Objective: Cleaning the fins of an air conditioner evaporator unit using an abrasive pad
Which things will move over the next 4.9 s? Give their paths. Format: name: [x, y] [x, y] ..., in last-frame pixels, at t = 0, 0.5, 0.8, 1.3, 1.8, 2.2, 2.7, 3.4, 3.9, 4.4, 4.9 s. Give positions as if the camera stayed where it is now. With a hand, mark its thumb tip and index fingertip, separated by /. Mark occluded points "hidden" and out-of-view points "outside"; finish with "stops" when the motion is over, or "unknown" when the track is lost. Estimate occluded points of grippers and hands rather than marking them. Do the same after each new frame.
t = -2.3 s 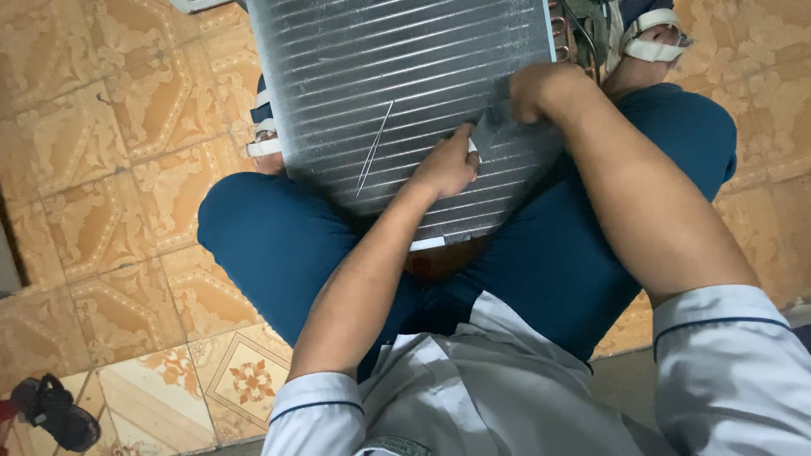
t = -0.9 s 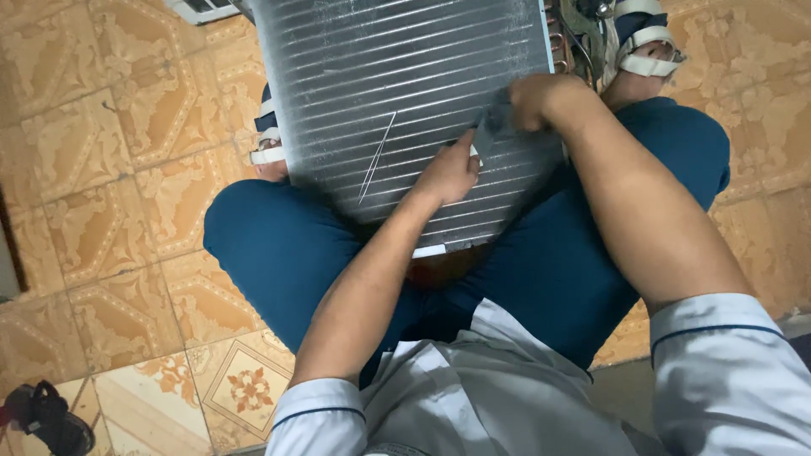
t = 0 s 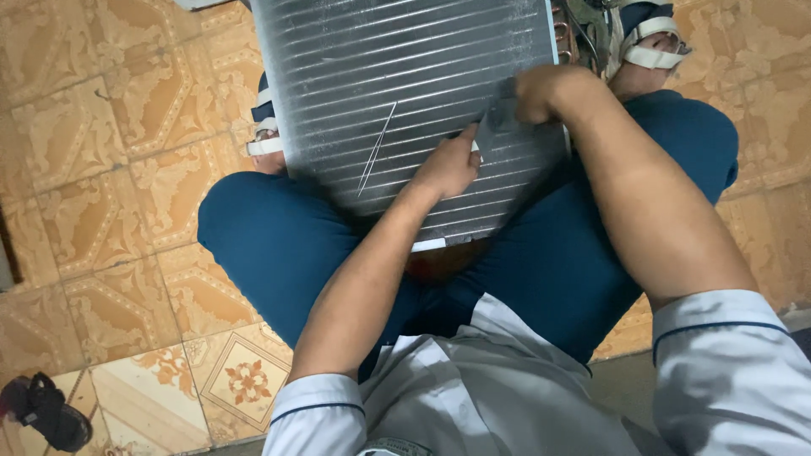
flat grey scraper blade: [485, 136] [486, 134] [486, 134] [481, 131] [482, 138] [486, 136] [487, 138] [488, 135] [489, 134] [468, 118] [482, 129]
left hand: [471, 157]/[479, 128] [477, 152]/[482, 129] [475, 155]/[480, 129] [472, 149]/[469, 120] [467, 160]/[472, 129] [472, 154]/[480, 131] [475, 158]/[473, 130] [476, 155]/[478, 129] [480, 155]/[478, 127] [460, 142]/[463, 110] [469, 146]/[475, 119]
right hand: [533, 115]/[542, 112] [538, 113]/[540, 113] [534, 115]/[540, 111] [539, 113]/[545, 116] [536, 124]/[541, 129] [536, 120]/[544, 122] [538, 120]/[541, 120] [543, 120]/[541, 122] [527, 117]/[532, 116] [552, 106]/[549, 102] [537, 110]/[541, 102]

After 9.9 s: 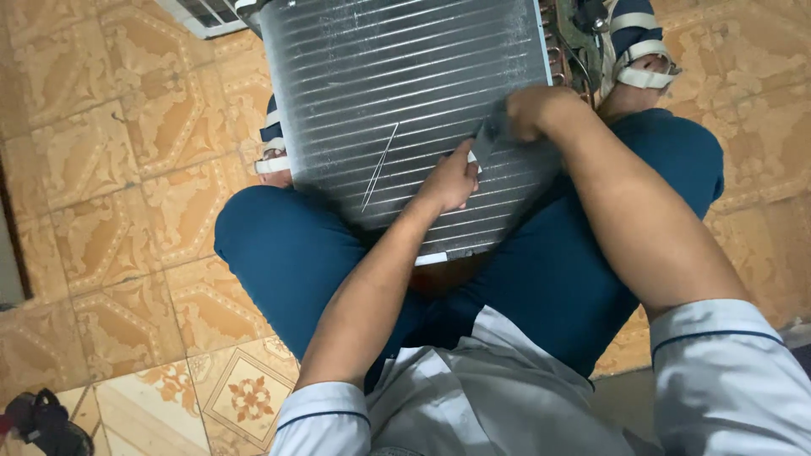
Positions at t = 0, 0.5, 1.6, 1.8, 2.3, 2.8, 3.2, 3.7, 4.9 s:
flat grey scraper blade: [482, 147] [481, 144] [483, 146] [481, 143] [483, 144] [485, 149] [481, 144] [460, 141] hidden
left hand: [471, 165]/[474, 142] [470, 161]/[476, 139] [474, 163]/[470, 146] [473, 159]/[474, 139] [475, 161]/[477, 141] [477, 165]/[478, 145] [471, 164]/[470, 143] [458, 170]/[455, 146] [408, 191]/[411, 193]
right hand: [531, 128]/[534, 129] [531, 125]/[536, 124] [537, 137]/[536, 129] [533, 127]/[534, 119] [536, 134]/[531, 121] [526, 137]/[529, 135] [522, 125]/[531, 129] [517, 129]/[517, 126] [525, 139]/[527, 127]

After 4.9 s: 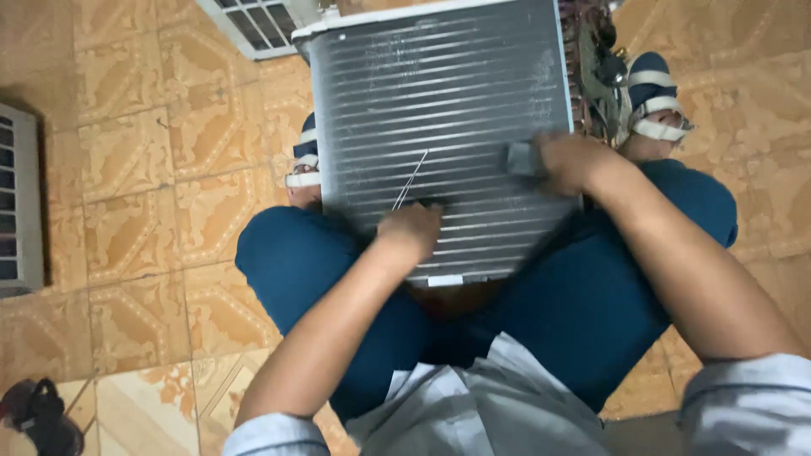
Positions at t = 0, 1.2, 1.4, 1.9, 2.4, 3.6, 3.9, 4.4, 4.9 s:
dark grey abrasive pad: [522, 160] [522, 193] [523, 190] [524, 190] [517, 182] [540, 161] [536, 156] [530, 174] [521, 182]
left hand: [430, 221]/[432, 222] [474, 227]/[469, 193] [471, 223]/[470, 190] [471, 225]/[463, 193] stops
right hand: [547, 181]/[549, 168] [546, 212]/[553, 198] [542, 217]/[550, 196] [543, 222]/[554, 201] [537, 206]/[538, 182] [563, 170]/[566, 168] [543, 181]/[555, 157] [534, 196]/[561, 188] [528, 198]/[547, 193]

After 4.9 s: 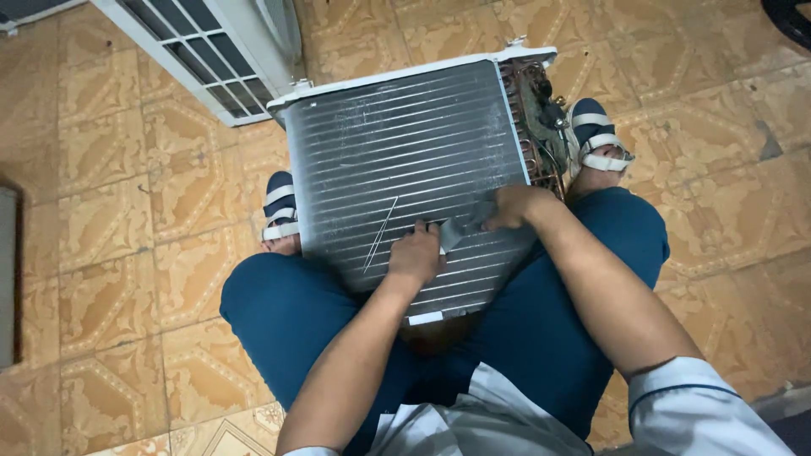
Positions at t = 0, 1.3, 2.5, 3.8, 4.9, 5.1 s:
flat grey scraper blade: [450, 233] [450, 229] [455, 228] [482, 233] [480, 230] [470, 221]
dark grey abrasive pad: [483, 213] [483, 210] [487, 212] [499, 210] stops
left hand: [441, 259]/[430, 231] [441, 252]/[429, 228] [447, 250]/[439, 231] [470, 249]/[472, 241] [469, 241]/[474, 239] [462, 233]/[467, 227]
right hand: [490, 227]/[507, 221] [492, 226]/[517, 223] [519, 222]/[521, 219] [524, 214]/[526, 213] [527, 216]/[529, 212] [533, 212]/[531, 208]

